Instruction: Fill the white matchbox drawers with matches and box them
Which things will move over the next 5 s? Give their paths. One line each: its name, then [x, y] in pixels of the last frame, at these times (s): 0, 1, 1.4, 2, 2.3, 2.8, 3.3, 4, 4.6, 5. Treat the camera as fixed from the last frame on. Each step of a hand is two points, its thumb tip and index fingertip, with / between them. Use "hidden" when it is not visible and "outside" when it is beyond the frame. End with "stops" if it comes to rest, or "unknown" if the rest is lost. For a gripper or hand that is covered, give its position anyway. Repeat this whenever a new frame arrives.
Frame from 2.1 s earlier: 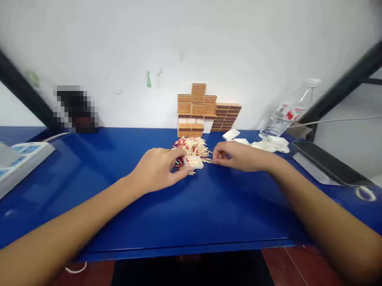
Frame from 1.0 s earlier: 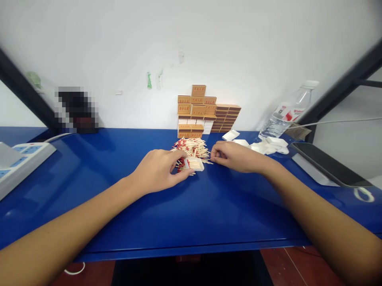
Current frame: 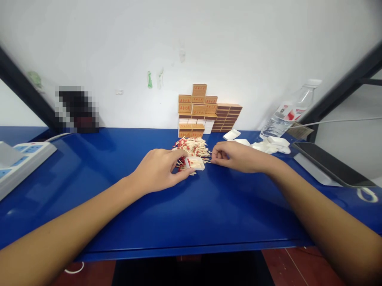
right hand: [213, 161]/[216, 162] [212, 159]/[215, 161] [201, 159]/[205, 161] [201, 160]/[206, 163] [209, 155]/[213, 158] [216, 156]/[218, 158] [203, 154]/[205, 157] [201, 153]/[205, 156] [200, 159]/[204, 161] [215, 151]/[218, 153]

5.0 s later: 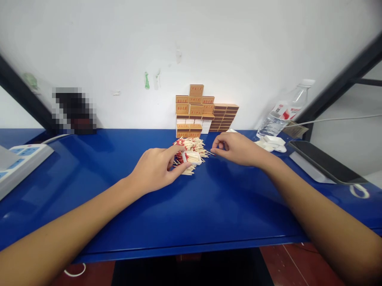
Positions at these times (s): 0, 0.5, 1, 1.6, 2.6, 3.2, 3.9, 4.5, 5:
white matchbox drawer: [192, 157] [192, 157] [192, 159] [193, 158] [193, 149] [191, 155] [193, 155] [194, 156] [189, 150]
left hand: [190, 164]/[184, 154] [189, 164]/[184, 155] [191, 166]/[185, 156] [190, 165]/[185, 156] [188, 157]/[183, 146] [189, 161]/[184, 150] [190, 162]/[186, 150] [190, 164]/[185, 152] [186, 161]/[181, 152]
right hand: [213, 151]/[216, 153] [213, 150]/[216, 151] [205, 147]/[202, 148] [202, 147]/[205, 147] [207, 151]/[208, 151] [208, 149]/[210, 151] [200, 153]/[202, 156] [198, 162]/[199, 154] [211, 155]/[213, 155]

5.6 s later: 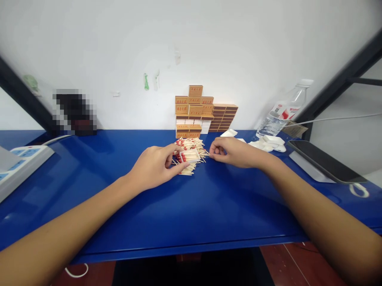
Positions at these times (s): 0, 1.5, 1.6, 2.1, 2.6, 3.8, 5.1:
white matchbox drawer: [190, 156] [192, 162] [192, 162] [193, 163] [193, 164] [195, 165] [197, 167]
left hand: [186, 164]/[181, 156] [189, 170]/[181, 165] [189, 169]/[182, 165] [189, 171]/[185, 161] [189, 172]/[187, 161] [191, 172]/[188, 162] [194, 180]/[188, 172]
right hand: [212, 157]/[213, 157] [203, 160]/[204, 160] [202, 159]/[204, 160] [202, 160]/[203, 160] [202, 160]/[203, 160] [202, 161]/[203, 161] [194, 172]/[194, 171]

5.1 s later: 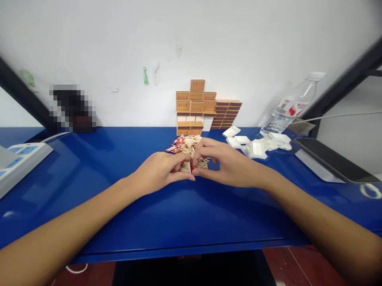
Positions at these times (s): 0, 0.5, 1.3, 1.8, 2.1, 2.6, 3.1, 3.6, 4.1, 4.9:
white matchbox drawer: [199, 165] [198, 165] [197, 162] [195, 155] [193, 150] [192, 151] [189, 149] [180, 139] [184, 142] [185, 141]
brown matchbox sleeve: [236, 101] [236, 101] [236, 101] [236, 101] [236, 101] [236, 101] [236, 101] [236, 101] [236, 101] [226, 106]
left hand: [195, 179]/[189, 171] [195, 174]/[192, 160] [193, 171]/[188, 162] [192, 164]/[189, 156] [187, 158]/[184, 149] [186, 158]/[184, 149] [184, 157]/[183, 147] [176, 146]/[174, 138] [180, 151]/[177, 141] [180, 149]/[178, 140]
right hand: [195, 171]/[196, 169] [204, 162]/[202, 161] [201, 161]/[203, 163] [219, 130]/[222, 132] [236, 123]/[237, 126] [199, 150]/[200, 152] [219, 127]/[221, 132] [240, 122]/[241, 127] [248, 110]/[255, 114] [233, 99]/[238, 112]

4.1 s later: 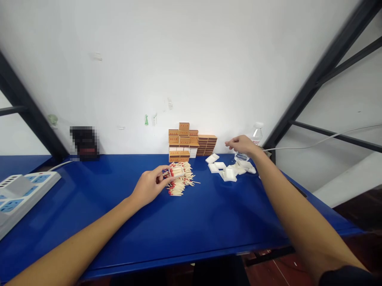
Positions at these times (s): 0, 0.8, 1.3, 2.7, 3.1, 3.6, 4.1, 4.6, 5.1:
brown matchbox sleeve: [212, 137] [207, 143] [188, 166] [158, 155] [164, 154] stops
white matchbox drawer: [213, 168] [213, 168] [213, 168] [213, 168] [213, 168] [213, 168] [209, 168] [184, 180] [177, 169]
left hand: [173, 178]/[171, 170] [174, 177]/[172, 169] [173, 176]/[172, 167] [158, 157]/[156, 155] [163, 155]/[160, 154] [156, 160]/[154, 160] [175, 175]/[175, 170] [182, 187]/[179, 181] [175, 176]/[173, 169]
right hand: [224, 144]/[230, 147] [211, 139]/[215, 148] [191, 160]/[197, 170] [198, 157]/[197, 154] [204, 155]/[203, 158] [218, 158]/[221, 161] [206, 170]/[208, 172] [192, 182]/[195, 182] [191, 185]/[196, 186]

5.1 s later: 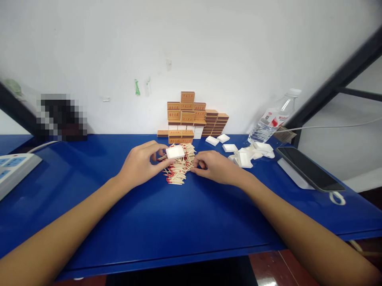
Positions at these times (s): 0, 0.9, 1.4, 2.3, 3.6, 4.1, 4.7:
white matchbox drawer: [175, 152] [185, 168] [185, 168] [184, 167] [183, 166] [183, 166] [186, 169]
left hand: [173, 161]/[171, 151] [184, 177]/[182, 164] [184, 177]/[180, 164] [182, 175]/[179, 162] [182, 175]/[180, 161] [182, 175]/[179, 161] [185, 176]/[181, 164]
right hand: [193, 170]/[198, 171] [187, 172]/[190, 173] [203, 157]/[203, 158] [205, 159]/[202, 162] [205, 165]/[205, 162] [203, 161]/[207, 164] [191, 166]/[192, 168]

